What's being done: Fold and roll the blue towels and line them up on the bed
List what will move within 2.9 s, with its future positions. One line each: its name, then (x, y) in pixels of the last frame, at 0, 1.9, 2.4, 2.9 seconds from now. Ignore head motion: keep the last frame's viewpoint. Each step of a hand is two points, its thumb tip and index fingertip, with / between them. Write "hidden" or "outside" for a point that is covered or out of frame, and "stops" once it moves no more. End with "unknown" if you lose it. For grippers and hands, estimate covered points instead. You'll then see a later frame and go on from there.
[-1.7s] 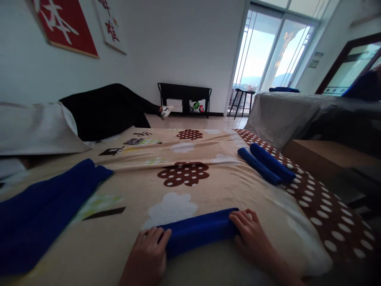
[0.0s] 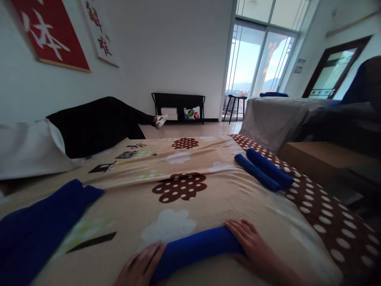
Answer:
blue towel: (196, 247) (275, 157) (262, 165) (268, 168)
blue towel: (39, 226) (39, 226) (39, 226) (140, 237)
right hand: (234, 250)/(224, 224) (281, 131)/(284, 122) (270, 172)/(274, 170) (236, 201)/(225, 212)

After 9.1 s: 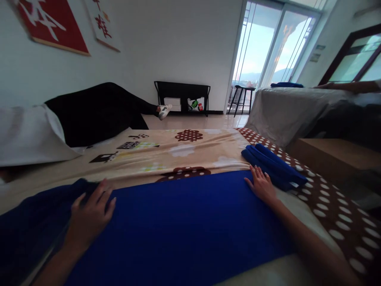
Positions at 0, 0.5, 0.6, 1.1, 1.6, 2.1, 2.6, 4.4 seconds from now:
blue towel: (182, 226) (173, 230) (170, 230) (175, 236) (181, 226) (192, 219) (193, 187) (196, 250)
left hand: (115, 201)/(117, 184) (160, 265)/(172, 237) unknown
right hand: (246, 180)/(250, 168) (260, 226)/(254, 206) (287, 234)/(281, 213) (223, 285)/(212, 268) (207, 285)/(198, 276) (290, 261)/(273, 250) (349, 115)/(324, 115) (284, 274)/(276, 270)

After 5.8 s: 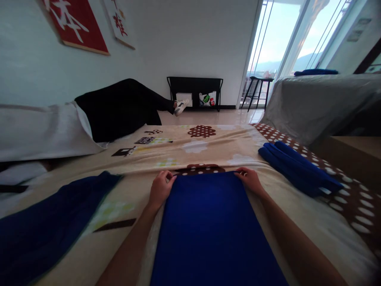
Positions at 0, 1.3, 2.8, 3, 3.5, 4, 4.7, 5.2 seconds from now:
blue towel: (210, 222) (212, 222) (209, 224) (210, 230) (212, 236) (210, 233) (209, 234) (211, 231)
left hand: (175, 177)/(172, 180) (178, 174)/(174, 177) (183, 186)/(181, 175) (198, 215)/(202, 197) unknown
right hand: (233, 172)/(235, 173) (236, 171)/(238, 172) (219, 187)/(219, 174) (216, 221)/(214, 197) outside/(276, 280) (281, 274)/(273, 269) (286, 281)/(277, 269) outside

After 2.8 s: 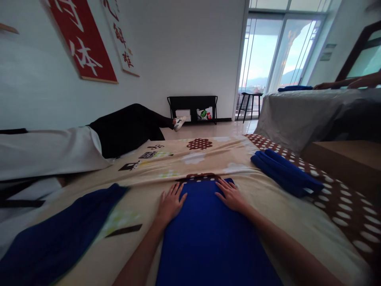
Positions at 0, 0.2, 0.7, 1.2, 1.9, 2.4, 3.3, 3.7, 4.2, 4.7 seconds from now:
blue towel: (208, 230) (209, 234) (211, 240) (209, 236) stops
left hand: (184, 195)/(183, 185) (197, 219)/(201, 203) unknown
right hand: (216, 194)/(216, 183) (213, 224)/(212, 203) outside/(266, 272) (273, 269)/(266, 266) (277, 275)/(270, 265) outside/(244, 275) (253, 277)/(242, 266) (264, 277)/(255, 255) (269, 271)/(258, 246) (273, 260)/(257, 244)

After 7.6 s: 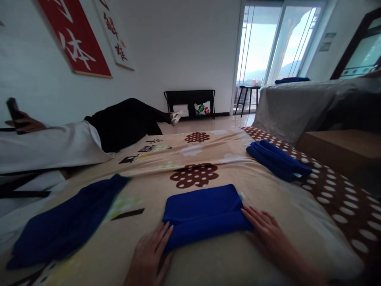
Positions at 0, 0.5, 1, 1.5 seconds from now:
left hand: (170, 251)/(177, 229) (171, 238)/(182, 224) (189, 245)/(197, 225) (165, 242)/(178, 222)
right hand: (248, 232)/(241, 212) (245, 222)/(233, 212) (228, 240)/(215, 219) (251, 225)/(235, 210)

